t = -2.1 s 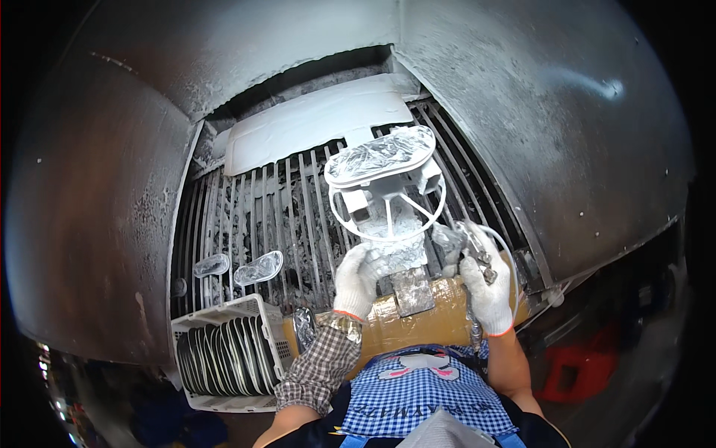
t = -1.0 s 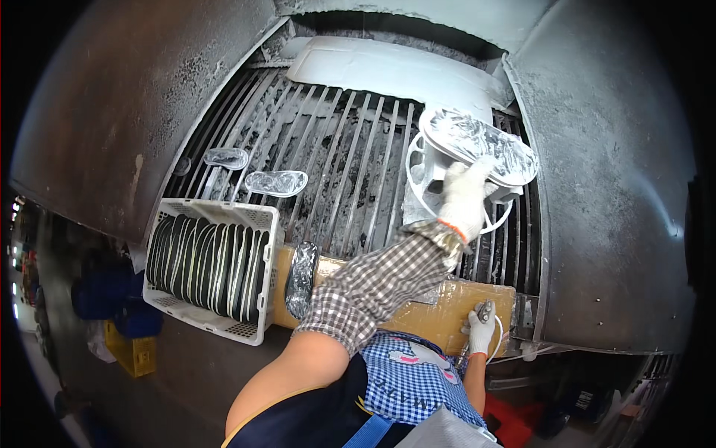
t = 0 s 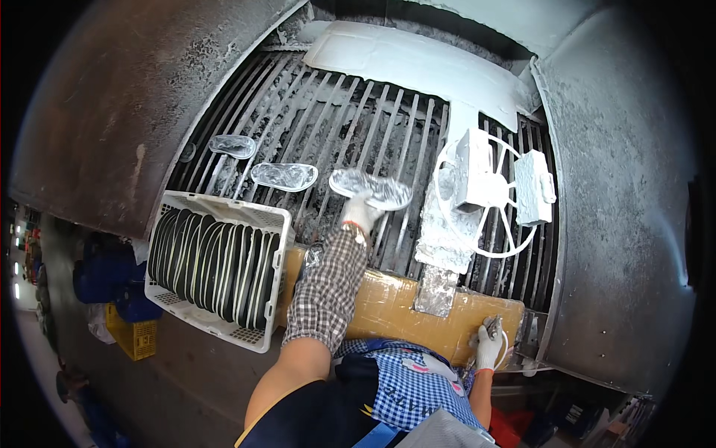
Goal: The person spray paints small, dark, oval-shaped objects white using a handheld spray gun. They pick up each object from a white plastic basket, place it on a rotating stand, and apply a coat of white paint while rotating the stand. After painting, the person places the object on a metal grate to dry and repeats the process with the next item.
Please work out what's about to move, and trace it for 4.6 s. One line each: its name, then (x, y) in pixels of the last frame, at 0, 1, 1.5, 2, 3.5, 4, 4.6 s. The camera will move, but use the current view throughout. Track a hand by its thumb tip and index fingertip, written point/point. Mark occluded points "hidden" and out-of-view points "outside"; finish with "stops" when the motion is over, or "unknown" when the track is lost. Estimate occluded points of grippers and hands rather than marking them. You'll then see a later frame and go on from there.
metal spray gun: (492, 327) (490, 326) (485, 323) (475, 321) (483, 321) stops
film-covered oval sole: hidden (316, 298) (405, 277) (491, 300) (557, 196) (537, 167) (523, 164)
left hand: (369, 189)/(374, 187) (330, 260)/(316, 237) (362, 257)/(367, 231) (429, 292)/(453, 284) (492, 144)/(494, 126) (494, 126)/(493, 115) (479, 135)/(474, 126)
right hand: (482, 327)/(492, 316) (478, 327)/(487, 315) (475, 326)/(496, 313) (463, 329)/(489, 300) (475, 319)/(487, 309) stops

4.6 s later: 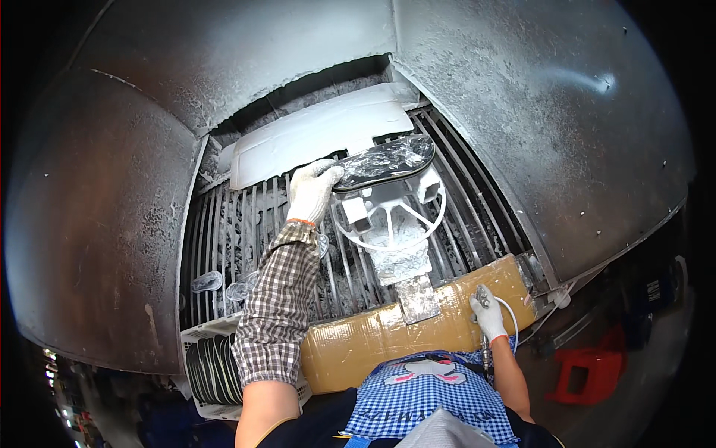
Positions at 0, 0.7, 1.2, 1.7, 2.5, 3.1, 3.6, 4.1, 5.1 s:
metal spray gun: (482, 297) (485, 296) (431, 251) (421, 229) (454, 217) (482, 213) (501, 209) (507, 226) (477, 238)
left hand: (339, 170)/(337, 165) (311, 204)/(298, 198) (389, 256)/(391, 241) (392, 255)/(399, 241) (382, 254)/(390, 241) (364, 255)/(374, 244) (346, 251)/(355, 238) (376, 255)/(385, 243) (326, 241)/(336, 231)
right hand: (471, 300)/(479, 287) (474, 296)/(482, 282) (419, 267)/(418, 221) (414, 241)/(415, 199) (453, 226)/(452, 197) (480, 218)/(481, 191) (503, 212)/(504, 188) (508, 230)/(508, 203) (480, 245)/(474, 214)

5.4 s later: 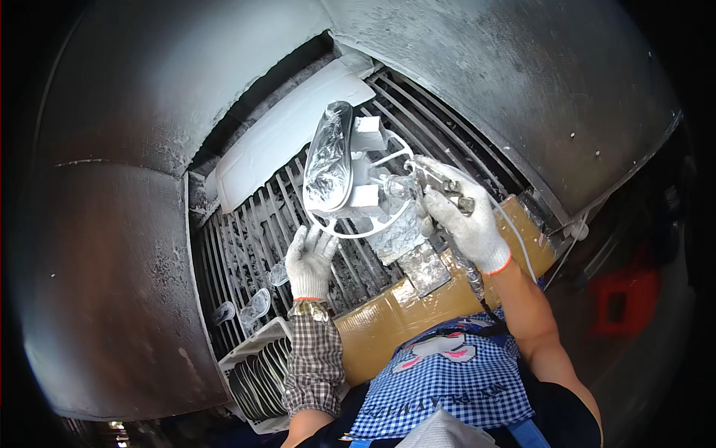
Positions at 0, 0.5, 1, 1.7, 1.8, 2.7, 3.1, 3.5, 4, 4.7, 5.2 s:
metal spray gun: (430, 188) (428, 184) (437, 166) (439, 155) (428, 165) (463, 164) (472, 192) (473, 201) (470, 208) (434, 187) (438, 189)
film-covered oval sole: (329, 158) (328, 158) (333, 157) (340, 152) (340, 152) (340, 151) (343, 149) (343, 150) (342, 153) (335, 159) (336, 157)
left hand: (298, 237)/(306, 226) (288, 232)/(297, 223) (282, 226)/(291, 218) (335, 239)/(344, 227) (345, 239)/(354, 226) (325, 243)/(334, 232) (331, 243)/(339, 233) (360, 239)/(369, 223) (332, 246)/(344, 230) (285, 236)/(301, 227) (275, 224)/(290, 213)
right hand: (426, 196)/(416, 166) (422, 192)/(419, 157) (429, 175)/(428, 140) (430, 165)/(431, 131) (419, 175)/(420, 139) (462, 169)/(462, 136) (474, 201)/(468, 164) (476, 213)/(472, 172) (471, 223)/(464, 180) (430, 198)/(424, 162) (427, 203)/(429, 158)

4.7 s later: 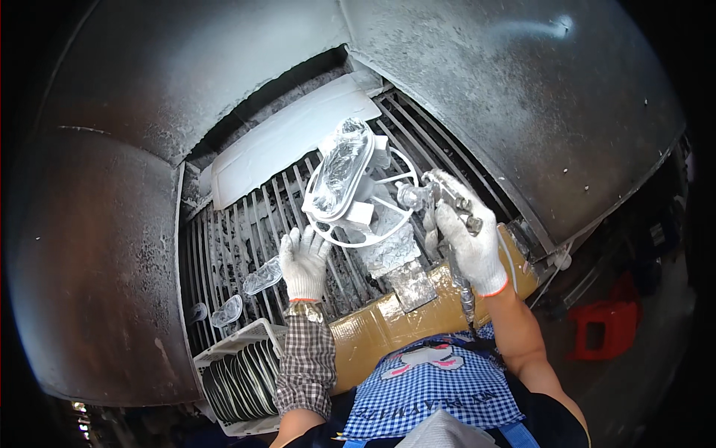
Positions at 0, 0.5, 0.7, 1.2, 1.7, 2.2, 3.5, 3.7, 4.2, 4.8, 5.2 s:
metal spray gun: (440, 202) (445, 203) (417, 221) (452, 242) (473, 267) (478, 268) (479, 268) (482, 269) (483, 267) (488, 263) (490, 262)
white rotating wheel stand: (361, 193) (359, 195) (360, 194) (355, 200) (347, 199) stops
film-covered oval sole: (340, 169) (340, 168) (343, 164) (325, 165) (324, 165) (324, 165) (318, 167) (318, 165) (313, 161) (259, 223) (319, 281)
left hand: (283, 236)/(299, 230) (273, 224)/(288, 216) (287, 228)/(300, 227) (313, 255)/(336, 245) (327, 263)/(341, 258) (343, 242)/(350, 217) (315, 169)/(323, 163) (315, 163)/(323, 157) (305, 163)/(314, 155) (266, 227)/(268, 220) (340, 282)/(335, 276)
right hand: (436, 210)/(432, 179) (435, 214)/(438, 175) (409, 235)/(408, 192) (438, 249)/(451, 216) (463, 269)/(477, 256) (466, 273)/(471, 264) (468, 272)/(471, 266) (471, 273)/(473, 268) (473, 272)/(478, 262) (477, 269)/(479, 258) (478, 266)/(482, 257)

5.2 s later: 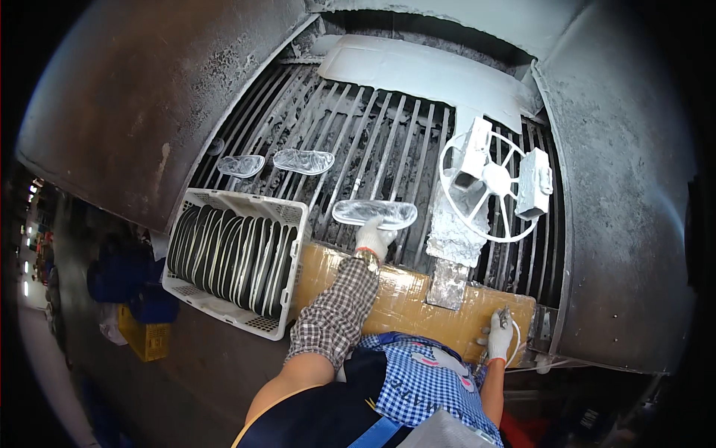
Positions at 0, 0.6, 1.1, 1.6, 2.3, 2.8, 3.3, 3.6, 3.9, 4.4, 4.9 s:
film-covered oval sole: (375, 213) (360, 197) (340, 201) stops
left hand: (389, 228)/(387, 219) (363, 206)/(368, 209) (376, 247)/(374, 238) (304, 255)/(297, 242) (275, 276)/(246, 261) (289, 281)/(261, 261) (292, 264)/(262, 240) (291, 267)/(261, 245) (290, 269)/(265, 239) (290, 265)/(259, 228) (256, 251)/(231, 220)

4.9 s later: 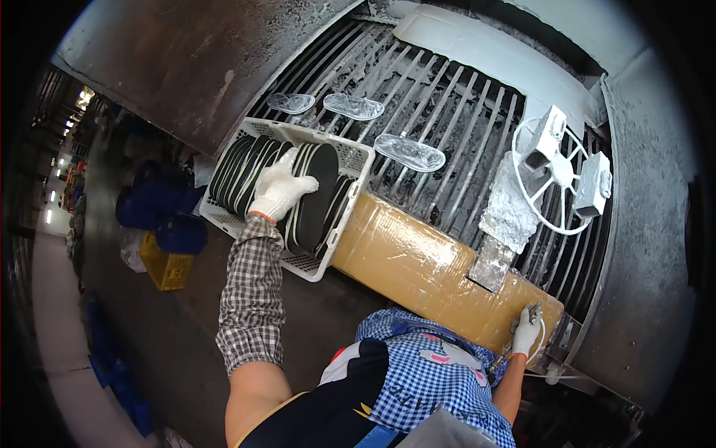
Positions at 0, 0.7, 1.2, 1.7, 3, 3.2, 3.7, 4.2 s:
bunch of black soles: (309, 196) (411, 236) (410, 244) (407, 247) (455, 271) stops
black film-covered oval sole: hidden hidden hidden (378, 219) (576, 203) (587, 147) (576, 142) (575, 143)
left hand: (312, 185)/(291, 150) (419, 236)/(412, 185) (418, 251)/(406, 213) (399, 235)/(378, 215) (554, 153)/(555, 133) (558, 104)/(557, 90) (553, 105)/(550, 92) (547, 108)/(541, 94)

